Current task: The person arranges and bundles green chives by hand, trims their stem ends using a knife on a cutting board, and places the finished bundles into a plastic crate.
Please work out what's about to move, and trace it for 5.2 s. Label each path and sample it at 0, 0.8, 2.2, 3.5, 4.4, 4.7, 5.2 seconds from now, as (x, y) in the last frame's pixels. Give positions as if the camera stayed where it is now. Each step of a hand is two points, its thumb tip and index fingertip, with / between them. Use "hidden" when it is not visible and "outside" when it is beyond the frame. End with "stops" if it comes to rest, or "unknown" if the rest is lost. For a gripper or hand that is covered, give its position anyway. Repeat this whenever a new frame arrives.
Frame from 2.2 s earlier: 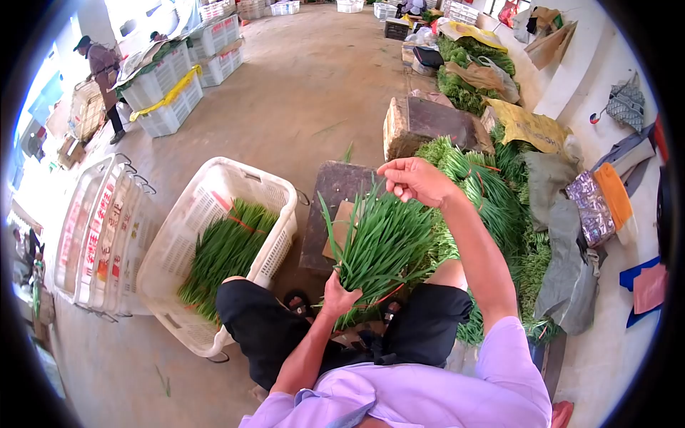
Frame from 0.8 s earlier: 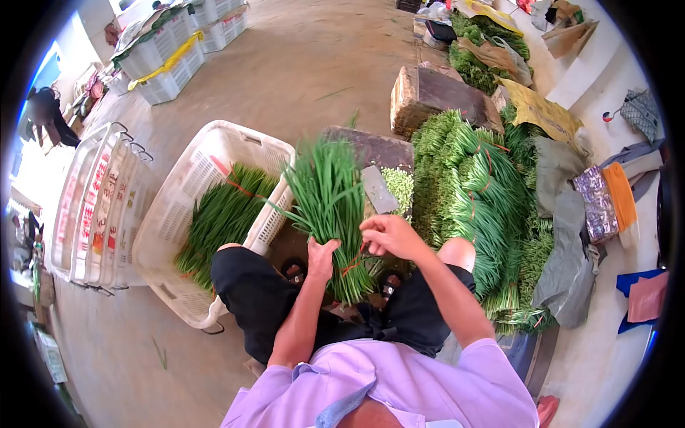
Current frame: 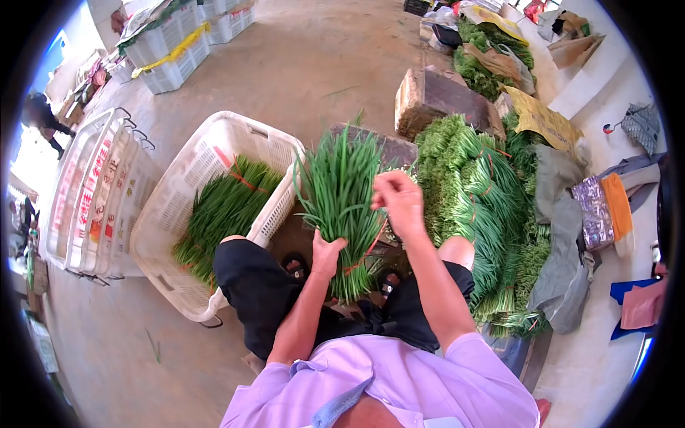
left hand: (345, 239)/(335, 221) (336, 225)/(337, 215) (334, 229)/(329, 222) (341, 235)/(339, 221) stops
right hand: (377, 180)/(376, 184) (345, 249)/(361, 224) (347, 242)/(356, 236) (361, 200)/(363, 179) (361, 197)/(363, 192) (380, 179)/(376, 185) (360, 203)/(365, 202)

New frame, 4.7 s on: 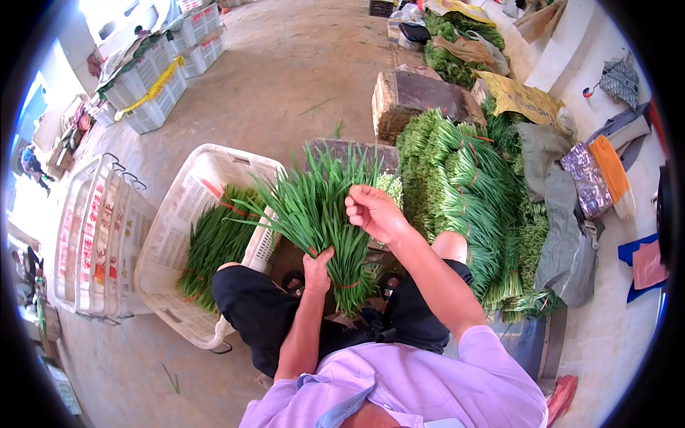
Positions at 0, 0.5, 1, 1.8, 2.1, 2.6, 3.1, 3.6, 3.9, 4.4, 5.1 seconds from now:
bundle of green chives tied with a red band: (326, 228) (328, 227) (330, 226) (334, 229) (336, 228) (336, 227) (330, 228) (334, 229) (330, 231) (301, 231) (303, 222)
left hand: (332, 249)/(327, 236) (329, 250)/(328, 235) (331, 252)/(329, 235) (332, 253)/(334, 236) (333, 251)/(335, 235) (331, 245)/(332, 236) (329, 243)/(331, 236) (332, 245)/(333, 238) (326, 243)/(328, 237) (298, 231)/(300, 227) (292, 215)/(303, 210)
right hand: (354, 188)/(351, 194) (339, 214)/(344, 212) (347, 207)/(343, 200) (342, 217)/(340, 213) (344, 224)/(342, 217) (338, 229)/(334, 217) (334, 220)/(331, 217) (320, 219)/(320, 217) (328, 220)/(325, 221) (337, 291)/(330, 284) (351, 258)/(349, 264)

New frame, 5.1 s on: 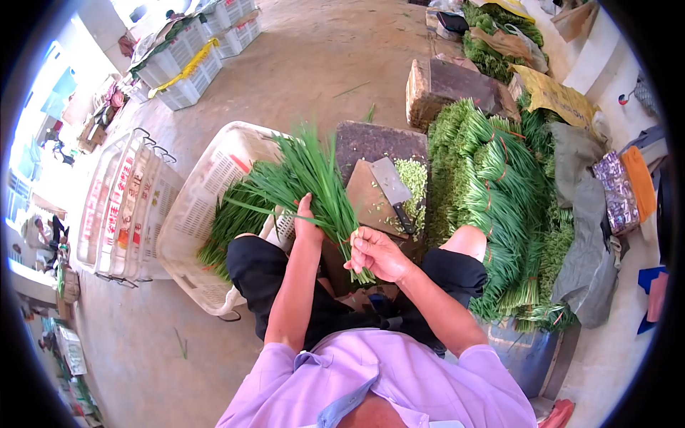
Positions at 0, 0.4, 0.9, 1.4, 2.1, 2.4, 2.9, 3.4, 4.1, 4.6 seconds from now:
bundle of green chives tied with a red band: (321, 201) (324, 208) (324, 205) (333, 211) (338, 213) (347, 203) (340, 209) (333, 205) (346, 211) (347, 211)
left hand: (311, 194)/(322, 189) (308, 198)/(317, 195) (309, 196)/(316, 191) (326, 207)/(335, 206) (316, 200)/(336, 195) (317, 218)/(337, 214) (335, 214)/(337, 208) (329, 218)/(330, 211) (341, 230)/(344, 222) (348, 233)/(346, 223)
right hand: (358, 239)/(356, 245) (402, 218)/(393, 221) (339, 243)/(336, 237) (344, 216)/(344, 228) (348, 252)/(352, 241) (350, 226)/(350, 220) (344, 241)/(354, 224) (348, 233)/(353, 228) (353, 183)/(352, 170) (375, 162)/(372, 169)

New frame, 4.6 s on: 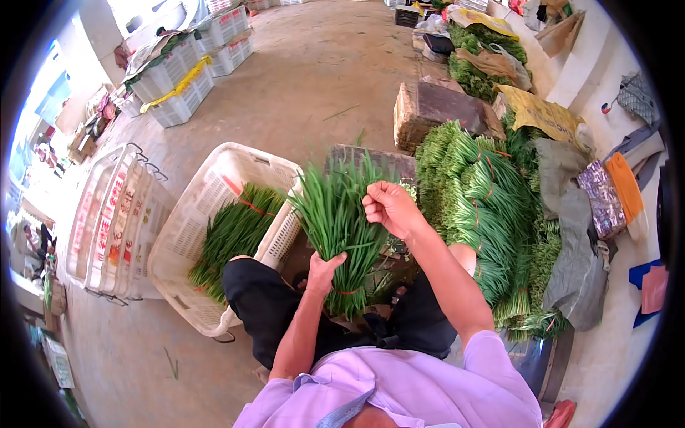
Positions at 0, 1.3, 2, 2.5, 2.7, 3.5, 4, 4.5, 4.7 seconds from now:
bundle of green chives tied with a red band: (342, 233) (357, 236) (355, 233) (340, 237) (322, 236) (327, 230) stops
left hand: (343, 254)/(341, 244) (351, 259)/(350, 249) (349, 257)/(349, 248) (335, 252)/(335, 244) (312, 238)/(317, 232) (308, 235)/(313, 228) (321, 238)/(315, 231) (321, 245)/(320, 236) (324, 245)/(322, 236)
right hand: (371, 186)/(368, 192) (359, 146)/(355, 147) (331, 141)/(337, 158) (350, 109)/(351, 117) (374, 269)/(364, 262) (340, 238)/(344, 226) (343, 240)/(346, 238) (347, 248)/(351, 229) (336, 252)/(345, 250)

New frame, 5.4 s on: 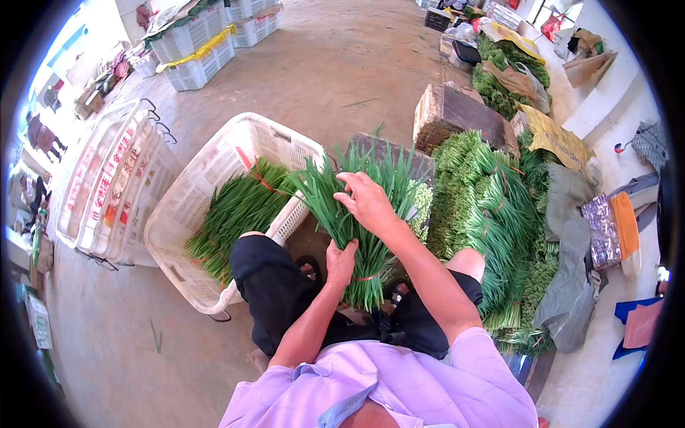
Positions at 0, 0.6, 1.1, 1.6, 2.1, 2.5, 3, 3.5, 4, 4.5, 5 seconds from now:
bundle of green chives tied with a red band: (359, 227) (363, 229) (347, 227) (355, 224) (359, 224) (352, 222) stops
left hand: (354, 241)/(352, 232) (356, 241)/(355, 232) (332, 227)/(339, 221) (325, 221)/(342, 214) (344, 229)/(346, 223) (339, 229)/(339, 222) (341, 231)/(341, 225) (341, 233)/(342, 227) stops
right hand: (341, 195)/(342, 183) (347, 209)/(339, 199) (405, 228)/(410, 223) (364, 251)/(366, 236) (363, 233)/(368, 222) (363, 233)/(366, 218) (367, 191)/(367, 193) (398, 183)/(397, 186) (363, 220)/(362, 217) (363, 209)/(361, 209) (382, 203)/(379, 204)

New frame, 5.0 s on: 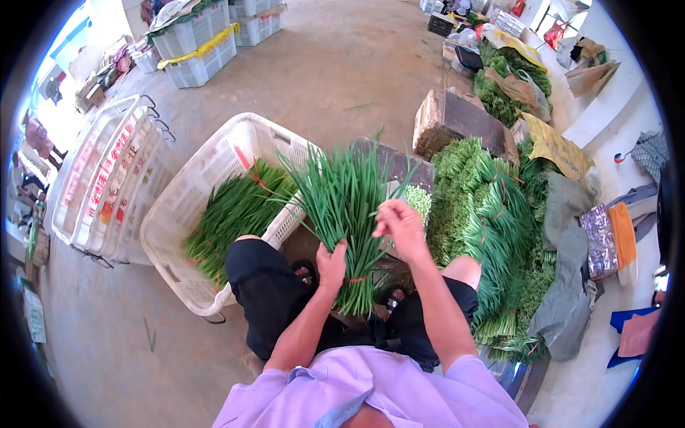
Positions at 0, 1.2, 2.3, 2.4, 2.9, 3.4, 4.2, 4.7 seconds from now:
bundle of green chives tied with a red band: (347, 225) (349, 228) (347, 225) (349, 225) (352, 226) (352, 225) (356, 236) (357, 223)
left hand: (342, 241)/(341, 236) (344, 238)/(342, 230) (343, 240)/(342, 230) (345, 240)/(343, 230) (347, 241)/(347, 233) (349, 242)/(350, 235) (327, 222)/(349, 212) (349, 228)/(353, 225)
right hand: (381, 210)/(378, 212) (356, 237)/(369, 225) (369, 214)/(368, 208) (371, 214)/(370, 201) (383, 199)/(379, 200) (384, 177)/(382, 179) (376, 260)/(373, 252) (358, 277)/(370, 246)

